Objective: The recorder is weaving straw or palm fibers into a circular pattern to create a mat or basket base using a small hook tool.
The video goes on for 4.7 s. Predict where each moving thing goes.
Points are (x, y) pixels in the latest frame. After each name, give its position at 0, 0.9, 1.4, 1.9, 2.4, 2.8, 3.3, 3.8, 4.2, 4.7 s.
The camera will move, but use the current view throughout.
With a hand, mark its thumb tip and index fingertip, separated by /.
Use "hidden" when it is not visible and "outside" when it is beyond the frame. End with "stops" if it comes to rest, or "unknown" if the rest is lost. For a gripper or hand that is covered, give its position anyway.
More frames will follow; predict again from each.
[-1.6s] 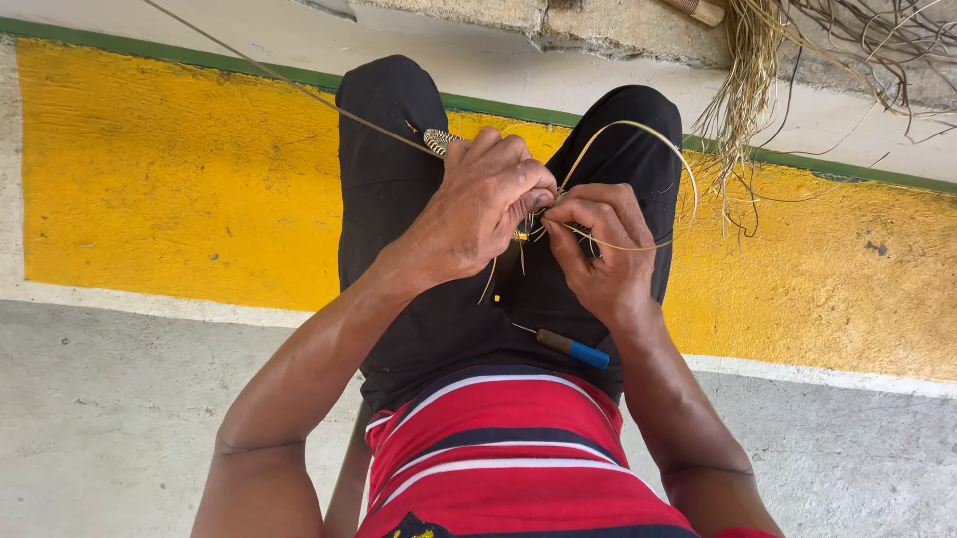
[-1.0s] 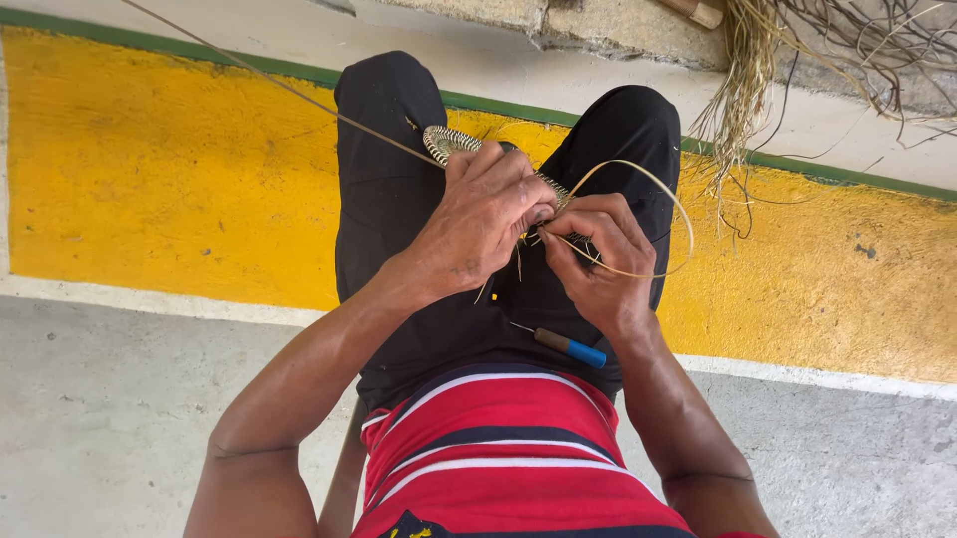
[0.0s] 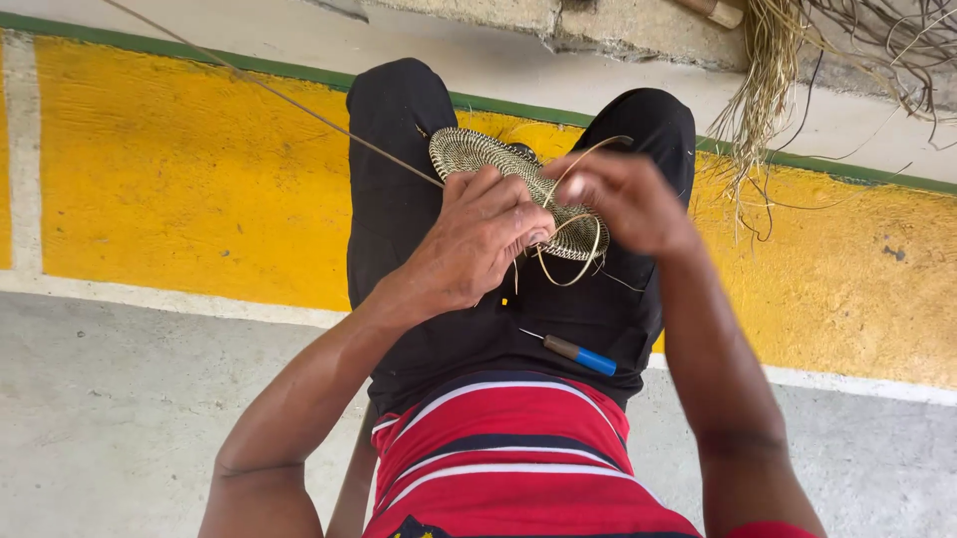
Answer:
round woven straw mat: (519, 182) (528, 197) (532, 212) (557, 208) (561, 221) (539, 260) (524, 260) (529, 258) (542, 240) (536, 219)
pale weaving fiber strand: (576, 278) (588, 186) (668, 220) (637, 114) (697, 117) (655, 192) (624, 213) (638, 204) (644, 149) (629, 155)
left hand: (538, 240)/(546, 235) (547, 230)/(558, 229) (560, 207)/(565, 188) (585, 156)/(570, 159) (579, 174)/(570, 173) (520, 264)/(519, 257) (507, 253)/(501, 243) (524, 278)/(513, 279) (542, 251)/(525, 243) (556, 183)/(562, 187)
right hand: (569, 184)/(556, 170) (549, 141)/(573, 159) (612, 126)/(591, 157) (633, 214)/(632, 195) (632, 220)/(629, 202) (582, 304)/(565, 275) (562, 329)/(544, 300) (570, 316)/(556, 288) (586, 247)/(578, 220) (789, 81)/(750, 81)

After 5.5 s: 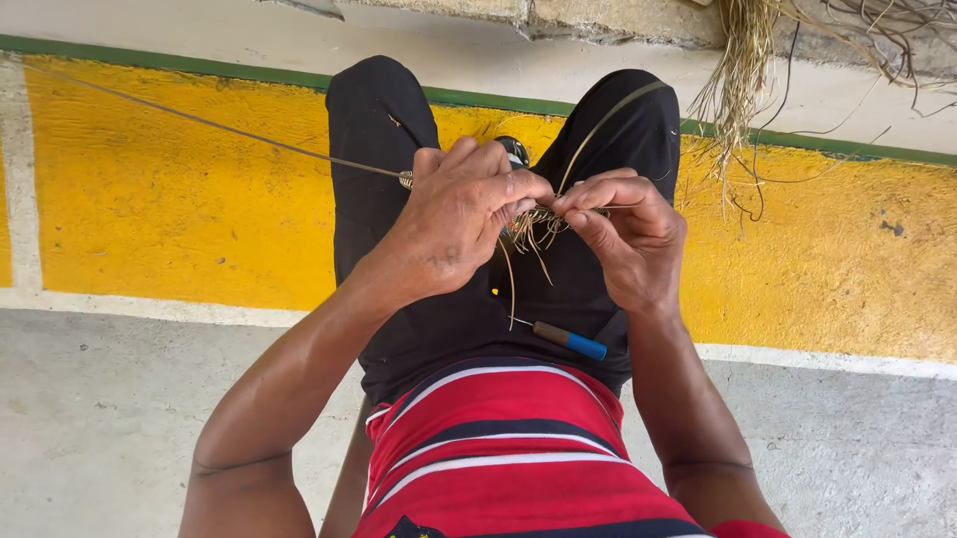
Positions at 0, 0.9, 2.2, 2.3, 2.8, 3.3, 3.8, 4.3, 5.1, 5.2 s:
round woven straw mat: (520, 218) (493, 209) (505, 209) (509, 207) (508, 201) (521, 186) (531, 182) (524, 184) (513, 194) (512, 194)
pale weaving fiber strand: (636, 94) (656, 298) (545, 383) (529, 384) (529, 165) (598, 81) (591, 104) (629, 148) (615, 118) (597, 131)
left hand: (502, 209)/(549, 198) (510, 282)/(529, 259) (502, 312)/(487, 280) (504, 310)/(489, 280) (509, 265)/(480, 236) (546, 139)/(528, 135) (540, 153)/(533, 147) (539, 154)/(540, 158) (533, 163)/(535, 172) (530, 165)/(536, 169)
right hand: (571, 216)/(583, 202) (527, 288)/(537, 277) (519, 279)/(507, 269) (516, 296)/(512, 287) (575, 117)/(576, 118) (588, 156)/(595, 160) (558, 114)/(553, 147) (547, 117)/(539, 145) outside/(879, 63) (945, 145)/(901, 145)

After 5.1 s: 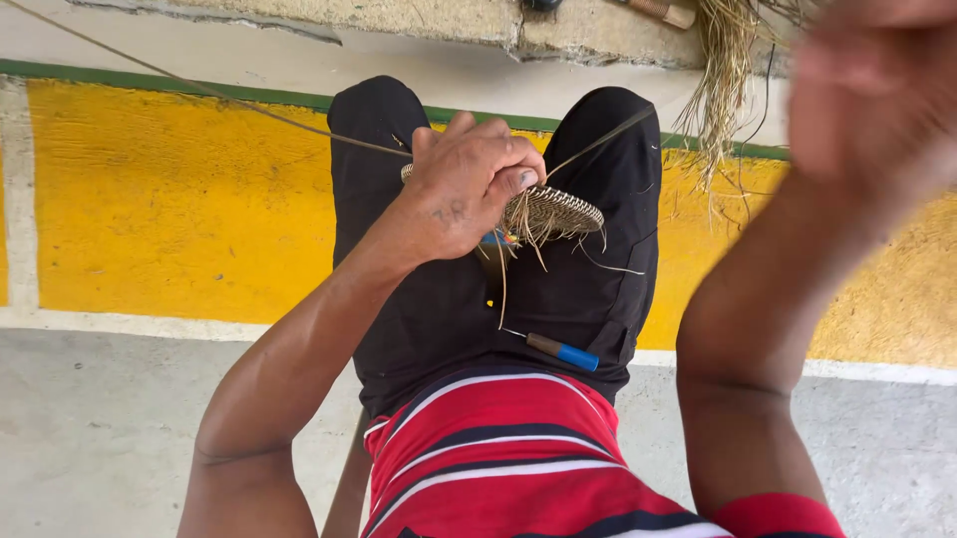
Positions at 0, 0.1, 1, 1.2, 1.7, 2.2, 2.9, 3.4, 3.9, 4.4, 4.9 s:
pale weaving fiber strand: (613, 131) (596, 143) (644, 122) (638, 141) (654, 173) (647, 282) (548, 108) (513, 131) (595, 173) (591, 122) (587, 126)
left hand: (535, 174)/(537, 183) (532, 176)/(538, 180) (531, 197)/(542, 193) (532, 202)/(544, 198) (524, 207)/(541, 196) (529, 212)/(547, 204) (537, 204)/(551, 201) (534, 212)/(543, 214) (513, 239)/(526, 217) (522, 249)/(522, 222) (521, 251)/(520, 224)
right hand: (940, 55)/(860, 78) (926, 152)/(885, 153) (545, 216)/(555, 204) (543, 218)/(552, 208) (540, 225)/(552, 211) (546, 213)/(525, 192) (540, 134)/(547, 161) (504, 37)/(526, 59) outside/(909, 81) (545, 246)/(550, 232) (555, 248)/(565, 231)

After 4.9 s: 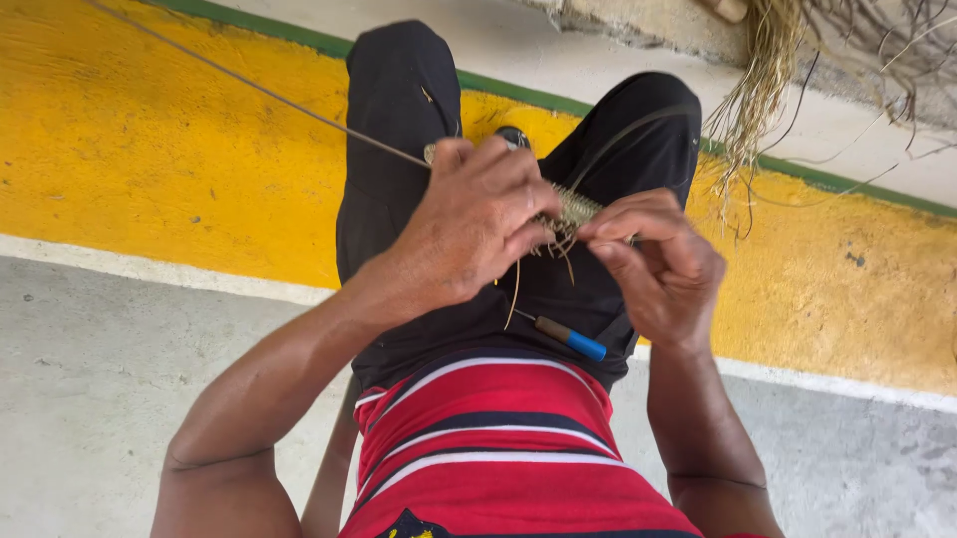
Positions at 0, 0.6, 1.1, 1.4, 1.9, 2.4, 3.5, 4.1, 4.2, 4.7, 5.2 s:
round woven straw mat: (541, 200) (542, 165) (543, 169) (540, 165) (540, 166) (546, 165) (555, 164) (549, 166) (548, 165) (557, 161) (530, 177)
blue-handled awl: (568, 338) (603, 317) (573, 311) (572, 317) (569, 320) (560, 296) (566, 295) (558, 300) (556, 300) (565, 290) (563, 311)
pale weaving fiber strand: (650, 117) (701, 228) (681, 243) (670, 246) (667, 258) (654, 195) (653, 182) (637, 195) (628, 206) (666, 198) (632, 233)
left hand: (549, 242)/(554, 213) (558, 239)/(568, 217) (555, 252)/(556, 232) (551, 255)/(554, 234) (548, 257)/(550, 238) (547, 253)/(552, 246) (543, 253)/(538, 237) (538, 250)/(541, 247) (537, 250)/(540, 251) (551, 243)/(558, 235) (495, 263)/(504, 250)
right hand: (589, 246)/(604, 230) (583, 335)/(601, 293) (577, 296)/(568, 265) (585, 287)/(565, 262) (581, 289)/(560, 265) (566, 290)/(561, 266) (569, 294)/(561, 259) (554, 298)/(556, 260) (551, 296)/(554, 263) (575, 290)/(563, 264) (572, 324)/(575, 307)

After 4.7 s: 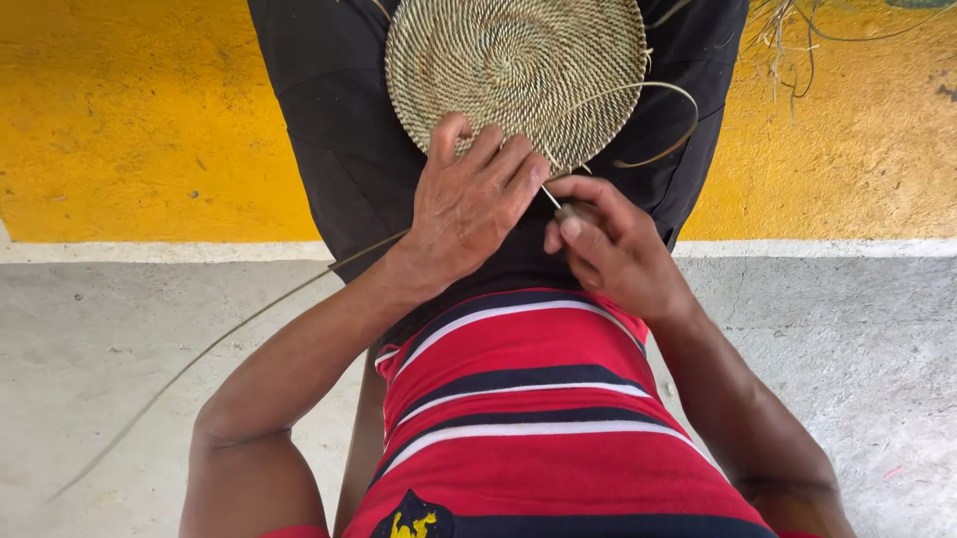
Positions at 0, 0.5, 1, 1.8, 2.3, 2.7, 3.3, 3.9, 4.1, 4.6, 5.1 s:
round woven straw mat: (516, 67) (486, 97) (493, 108) (464, 139) (465, 137) (488, 118) (540, 118) (525, 152) (519, 145) stops
blue-handled awl: (567, 217) (566, 242) (578, 251) (597, 267) stops
pale weaving fiber strand: (665, 85) (626, 142) (615, 30) (599, 71) (551, 36) outside outside outside outside (639, 84) outside
left hand: (530, 174)/(535, 163) (466, 213)/(473, 196) (404, 230)/(389, 196) (402, 201)/(401, 200) (419, 184)/(412, 171) (444, 132)/(436, 128) (560, 51)/(533, 45) (541, 130)/(521, 121) (544, 125)/(535, 123) (529, 124)/(535, 123) (528, 148)/(544, 142)
right hand: (568, 224)/(553, 193) (569, 264)/(569, 245) (527, 237)/(506, 225) (527, 238)/(508, 217) (524, 225)/(489, 200) (642, 153)/(644, 83) (632, 100)/(649, 26) (535, 22)/(542, 72) outside/(581, 30) outside (610, 162)/(637, 139)

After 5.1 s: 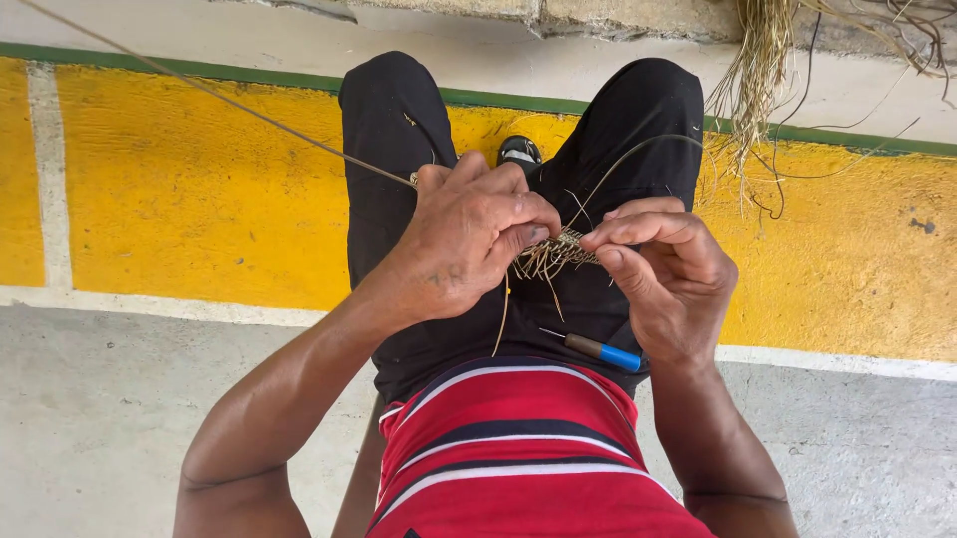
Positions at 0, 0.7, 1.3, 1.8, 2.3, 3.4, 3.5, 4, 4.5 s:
round woven straw mat: (531, 236) (526, 235) (515, 230) (501, 233) (530, 246) (513, 232) stops
pale weaving fiber strand: (658, 139) (665, 145) (685, 260) (585, 134) (515, 138) (643, 106) (647, 109) (661, 252) (639, 139)
left hand: (542, 238)/(554, 235) (534, 231)/(555, 235) (540, 218)/(559, 222) (531, 218)/(546, 227) (540, 237)/(559, 227) (530, 224)/(546, 224) (532, 223)/(546, 223) (535, 226)/(551, 227) (540, 215)/(559, 219)
right hand: (603, 251)/(622, 235) (600, 223)/(623, 211) (560, 207)/(542, 184) (635, 81)/(653, 89) (569, 108)/(596, 150) (580, 237)/(595, 221) (576, 230)/(591, 217) (547, 212)/(535, 199) (573, 169)/(545, 180)

